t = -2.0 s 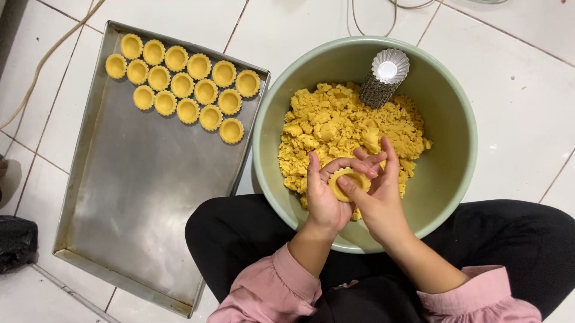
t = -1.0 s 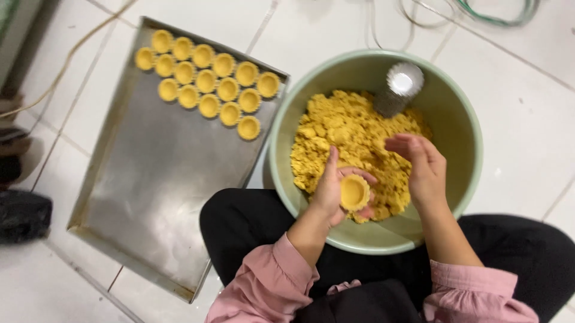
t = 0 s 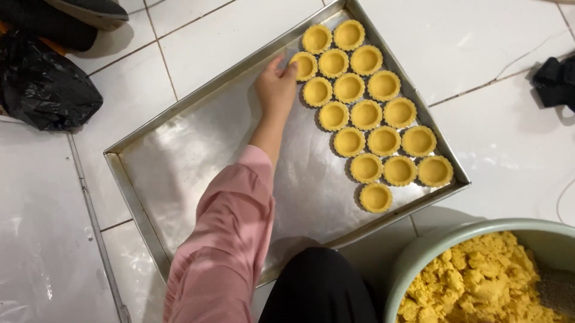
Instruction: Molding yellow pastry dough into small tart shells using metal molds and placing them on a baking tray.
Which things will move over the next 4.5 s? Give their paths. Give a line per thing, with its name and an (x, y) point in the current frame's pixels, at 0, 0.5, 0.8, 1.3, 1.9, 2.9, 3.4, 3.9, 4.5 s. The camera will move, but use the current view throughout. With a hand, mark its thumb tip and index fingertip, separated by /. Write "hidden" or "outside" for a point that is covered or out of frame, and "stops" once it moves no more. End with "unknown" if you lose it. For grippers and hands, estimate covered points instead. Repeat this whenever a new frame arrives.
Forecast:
fluted metal mold lined with yellow dough: (303, 66) (325, 63) stops
lump of yellow dough: hidden hidden hidden hidden (526, 321) outside outside outside outside
left hand: (295, 67)/(283, 59) (428, 235)/(438, 187) outside (516, 289)/(534, 285) outside outside outside outside (518, 311)/(501, 282)
right hand: (470, 297)/(463, 292) outside outside (452, 300)/(468, 288) outside outside outside outside/(538, 305) outside

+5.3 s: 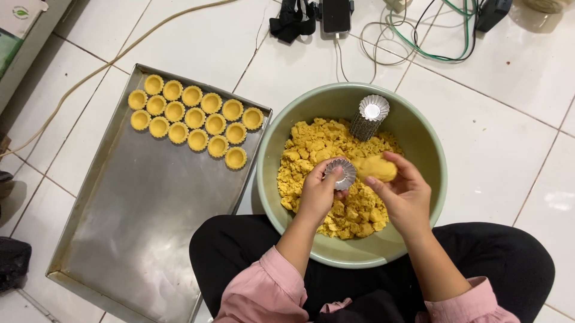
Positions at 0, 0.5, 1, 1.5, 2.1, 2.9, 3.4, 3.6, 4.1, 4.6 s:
fluted metal tart mold: (340, 174) (341, 173) (347, 175) (352, 176) (356, 178) (358, 174) (353, 175) (356, 174) (357, 174) (332, 185)
lump of yellow dough: (376, 169) (341, 170) (347, 172) (352, 174) (356, 175) (358, 171) (353, 172) (356, 171) (357, 172) (332, 183)
left hand: (337, 169)/(339, 158) (352, 176)/(346, 155) (345, 178)/(344, 166) (350, 180)/(349, 168) (349, 179)/(358, 165) (357, 178)/(352, 160) (350, 178)/(348, 165) (354, 179)/(352, 162) (354, 178)/(354, 162) (330, 188)/(331, 175)
right hand: (367, 182)/(386, 154) (354, 185)/(354, 150) (356, 175)/(353, 163) (357, 175)/(356, 161) (361, 176)/(360, 165) (366, 169)/(367, 159) (363, 174)/(363, 163) (365, 172)/(366, 163) (361, 173)/(364, 166) (326, 258)/(318, 200)

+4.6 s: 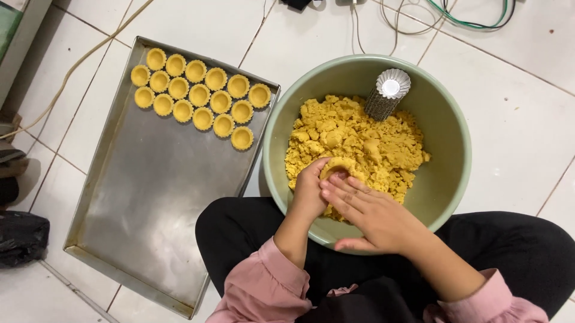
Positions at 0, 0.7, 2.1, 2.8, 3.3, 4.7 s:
fluted metal tart mold: (339, 172) (340, 170) (345, 170) (342, 167) (343, 166) (359, 168)
lump of yellow dough: (339, 170) (339, 169) (345, 169) (341, 166) (343, 166) (359, 167)
left hand: (337, 174)/(339, 161) (347, 168)/(350, 159) (357, 166)/(349, 156) (353, 163)/(346, 153) (349, 158)/(340, 147) (361, 171)/(354, 156)
right hand: (332, 249)/(323, 189) (341, 212)/(348, 150) (346, 199)/(361, 141) (342, 209)/(355, 152) (346, 205)/(364, 145) (357, 166)/(361, 152)

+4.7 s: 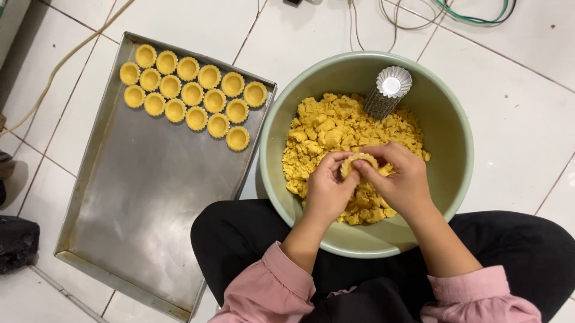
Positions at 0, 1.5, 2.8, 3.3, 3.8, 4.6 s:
fluted metal tart mold: (358, 167) (356, 173) (357, 185) (372, 192) (368, 206) (368, 197)
lump of yellow dough: (358, 166) (356, 172) (357, 185) (372, 192) (368, 206) (368, 197)
left hand: (360, 170)/(353, 155) (345, 181)/(356, 152) (326, 153)/(369, 142) (348, 167)/(381, 151) (354, 219)/(386, 173) (337, 169)/(374, 161)
right hand: (356, 165)/(360, 151) (355, 170)/(356, 163) (405, 180)/(394, 132) (424, 182)/(400, 128) (349, 243)/(346, 153) (396, 225)/(346, 158)

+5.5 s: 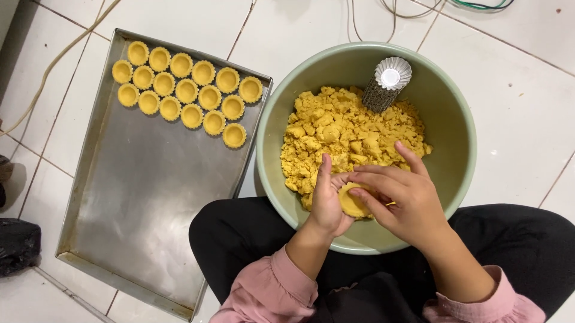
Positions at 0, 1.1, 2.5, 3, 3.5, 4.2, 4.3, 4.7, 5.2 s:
fluted metal tart mold: (356, 200) (348, 194) (154, 163) (220, 154) stops
lump of yellow dough: (356, 200) (348, 194) (154, 163) (220, 154) stops
left hand: (320, 160)/(374, 179) (308, 155)/(371, 177) (154, 168)/(129, 149) (206, 157)/(197, 148) (278, 172)/(264, 136) (313, 146)/(314, 132) (321, 142)/(318, 131) (326, 139)/(326, 147) (353, 155)/(339, 131)
right hand: (355, 191)/(354, 179) (349, 185)/(362, 157) (350, 174)/(345, 170) (343, 172)/(343, 168) (339, 191)/(337, 154) (343, 187)/(340, 182) (339, 187)/(339, 171) (347, 196)/(345, 173) (345, 164)/(355, 170)

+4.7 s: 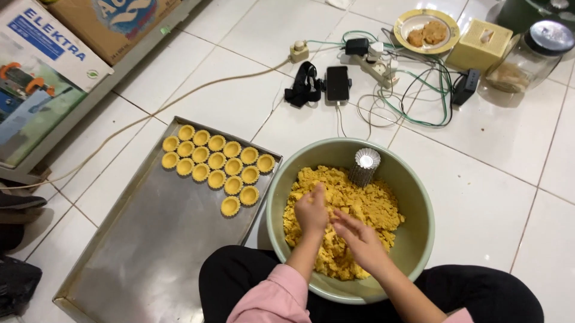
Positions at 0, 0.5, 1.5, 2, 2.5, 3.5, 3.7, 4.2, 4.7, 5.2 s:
fluted metal tart mold: (367, 159) (367, 159) (367, 159) (367, 159) (349, 185) (341, 206) (347, 207) (338, 206) (344, 208) (350, 205)
lump of yellow dough: hidden (349, 210) (338, 213) hidden hidden (340, 200) (346, 201) (338, 200) (344, 202) (350, 199)
left hand: (322, 187)/(322, 196) (341, 192)/(332, 180) (332, 192)/(346, 191) (301, 193)/(329, 197) (327, 185)/(332, 184) (340, 207)/(342, 190) (346, 209)/(338, 195) (334, 208)/(343, 192) (343, 205)/(342, 193) (343, 204)/(346, 185)
right hand: (336, 227)/(335, 213) (336, 207)/(343, 213) (347, 182)/(347, 163) (341, 206)/(333, 212) (360, 199)/(362, 199) (339, 210)/(346, 185) (350, 202)/(351, 190) (341, 204)/(341, 190) (352, 200)/(346, 191) (352, 199)/(350, 189)

